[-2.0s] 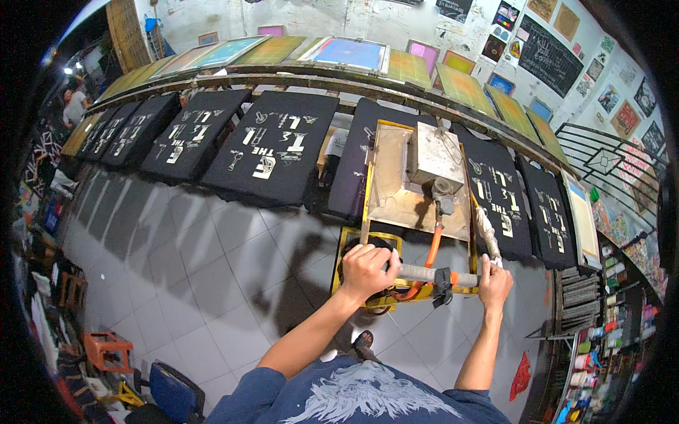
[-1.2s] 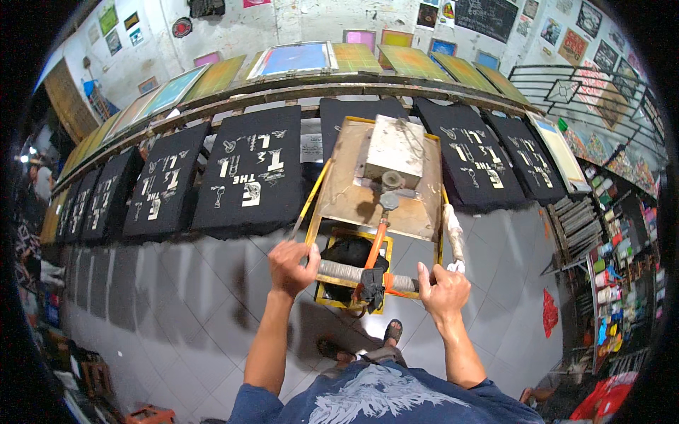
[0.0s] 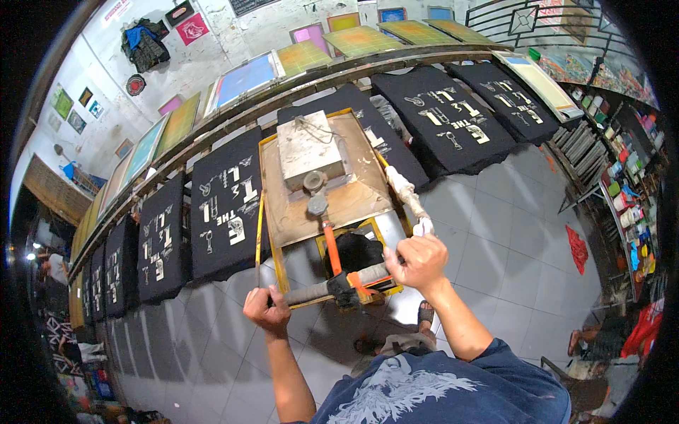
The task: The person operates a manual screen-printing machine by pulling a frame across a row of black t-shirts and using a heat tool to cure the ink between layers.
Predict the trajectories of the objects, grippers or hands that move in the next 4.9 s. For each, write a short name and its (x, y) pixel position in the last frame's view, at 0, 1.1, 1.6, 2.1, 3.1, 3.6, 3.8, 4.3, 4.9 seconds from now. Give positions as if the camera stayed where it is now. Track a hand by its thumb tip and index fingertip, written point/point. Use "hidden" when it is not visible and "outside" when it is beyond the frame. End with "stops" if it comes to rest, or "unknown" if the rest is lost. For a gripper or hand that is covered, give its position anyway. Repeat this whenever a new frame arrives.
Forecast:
yellow-framed heat curing cart: (318, 201) (313, 207) (314, 205) (317, 203) (322, 201) (321, 201) (322, 201) (326, 194) (298, 259)
left hand: (272, 285)/(272, 301) (281, 280)/(279, 297) (281, 279)/(279, 295) (279, 280)/(278, 294) (270, 284)/(270, 299) (266, 287)/(267, 301) (266, 287)/(267, 302) (263, 283)/(265, 296) (305, 363)/(309, 374)
right hand: (387, 248)/(405, 258) (403, 237)/(415, 249) (401, 236)/(413, 249) (398, 238)/(411, 252) (387, 249)/(402, 260) (385, 253)/(403, 263) (386, 253)/(403, 264) (385, 248)/(400, 258) (405, 278)/(417, 280)

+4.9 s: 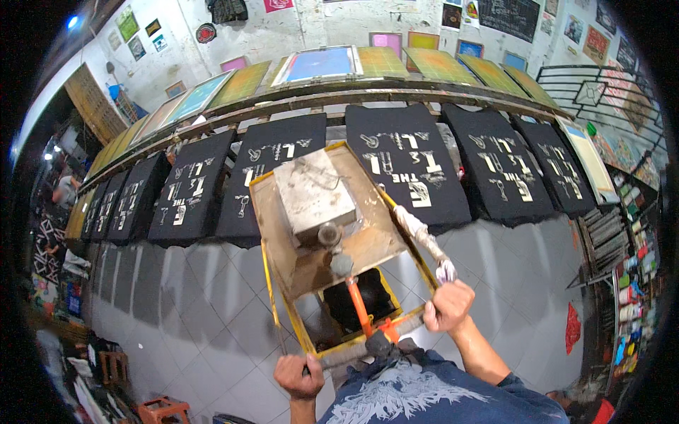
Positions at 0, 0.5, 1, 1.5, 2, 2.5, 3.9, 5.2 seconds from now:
yellow-framed heat curing cart: (337, 254) (300, 205) (268, 167) (257, 164) (265, 168) (266, 172) (263, 182) (265, 178)
left hand: (309, 354)/(308, 366) (260, 302)/(262, 309) (214, 233)/(218, 240) (208, 220)/(211, 227) (206, 220)/(210, 227) (199, 219)/(205, 227) (193, 223)/(199, 235) (200, 222)/(205, 233)
right hand: (430, 303)/(440, 307) (374, 247)/(391, 257) (307, 211)/(319, 220) (295, 208)/(303, 217) (304, 221)/(312, 210) (401, 211)/(424, 201) (362, 177)/(379, 170) (301, 193)/(305, 168)

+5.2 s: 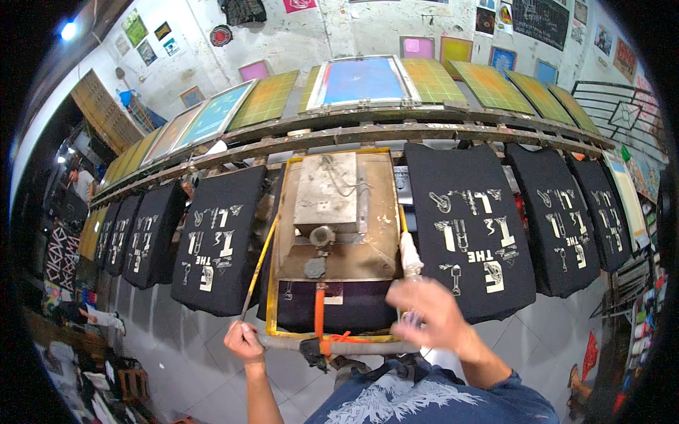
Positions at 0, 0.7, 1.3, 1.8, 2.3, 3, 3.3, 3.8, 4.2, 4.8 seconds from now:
yellow-framed heat curing cart: (321, 260) (323, 243) (321, 243) (324, 245) (321, 246) (323, 247) (323, 247) (330, 241) stops
left hand: (245, 323)/(251, 332) (275, 308)/(273, 316) (276, 304)/(274, 313) (276, 306)/(274, 314) (269, 309)/(272, 314) (265, 309)/(270, 313) (267, 310)/(271, 313) (267, 315)/(269, 318) (263, 313)/(270, 314) (263, 311)/(268, 311)
right hand: (392, 326)/(397, 292) (389, 303)/(398, 301) (407, 299)/(410, 300) (404, 302)/(406, 305) (395, 308)/(395, 310) (389, 312)/(390, 313) stops

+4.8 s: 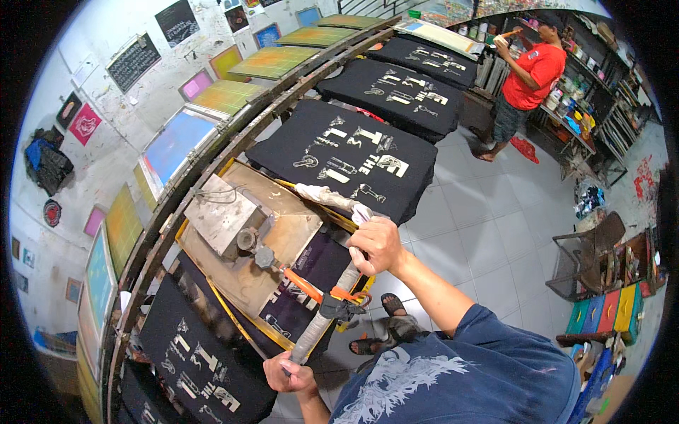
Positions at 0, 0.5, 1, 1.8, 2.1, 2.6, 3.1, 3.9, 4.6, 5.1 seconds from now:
yellow-framed heat curing cart: (263, 252) (262, 254) (261, 258) (276, 277) (289, 323) (231, 340) (218, 319) (222, 318) (219, 321) (218, 324)
left hand: (282, 359)/(286, 357) (281, 351)/(286, 355) (283, 355)/(292, 361) (338, 350)/(339, 363) (358, 387)/(359, 398) (260, 415)/(266, 419) (244, 398)/(252, 407) (243, 407)/(252, 408) (246, 399)/(253, 406) (243, 398)/(251, 402)
right hand: (352, 249)/(357, 248) (351, 249)/(355, 249) (352, 252)/(359, 252) (371, 248)/(383, 244) (389, 285)/(399, 280) (314, 339)/(331, 338) (301, 327)/(315, 325) (303, 331)/(318, 331) (308, 320)/(316, 318) (306, 318)/(313, 317)

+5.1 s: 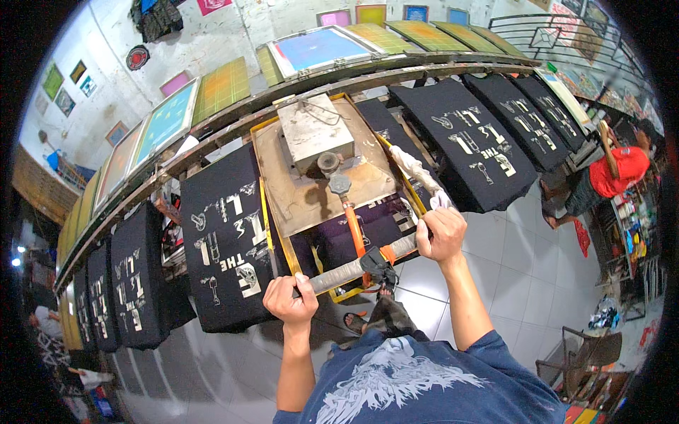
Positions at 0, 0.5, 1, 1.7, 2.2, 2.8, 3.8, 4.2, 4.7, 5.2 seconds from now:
yellow-framed heat curing cart: (335, 183) (336, 181) (337, 180) (341, 183) (341, 183) (341, 182) (433, 250) (442, 231) (451, 199) (442, 208)
left hand: (297, 275)/(300, 285) (298, 274)/(300, 283) (287, 277)/(294, 284) (265, 277)/(273, 284) (252, 277)/(260, 285) (252, 270)/(259, 274) (383, 339)/(381, 349) (415, 322)/(411, 333) (440, 291)/(439, 301) (392, 307)/(393, 315)
right hand: (422, 222)/(427, 226) (419, 223)/(426, 227) (413, 227)/(422, 232) (400, 238)/(415, 240) (398, 249)/(407, 240) (388, 237)/(403, 229) (494, 291)/(501, 297) (505, 274)/(514, 276) (512, 225)/(514, 228) (494, 251)/(506, 253)

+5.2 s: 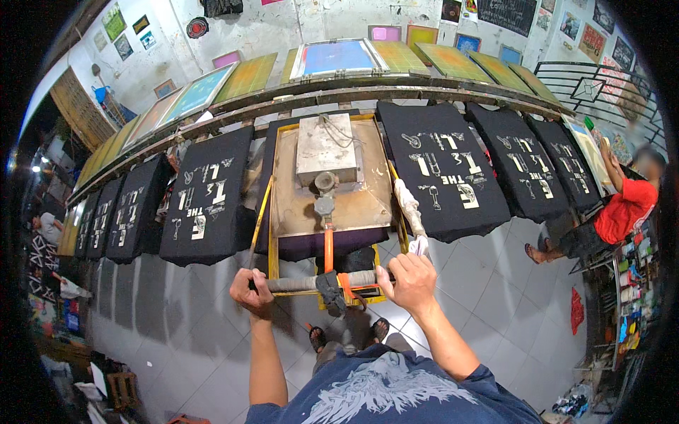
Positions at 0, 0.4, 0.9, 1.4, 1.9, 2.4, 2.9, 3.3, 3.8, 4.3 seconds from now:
right hand: (379, 266)/(396, 274) (375, 268)/(392, 273) (374, 270)/(388, 270) (374, 270)/(385, 265) stops

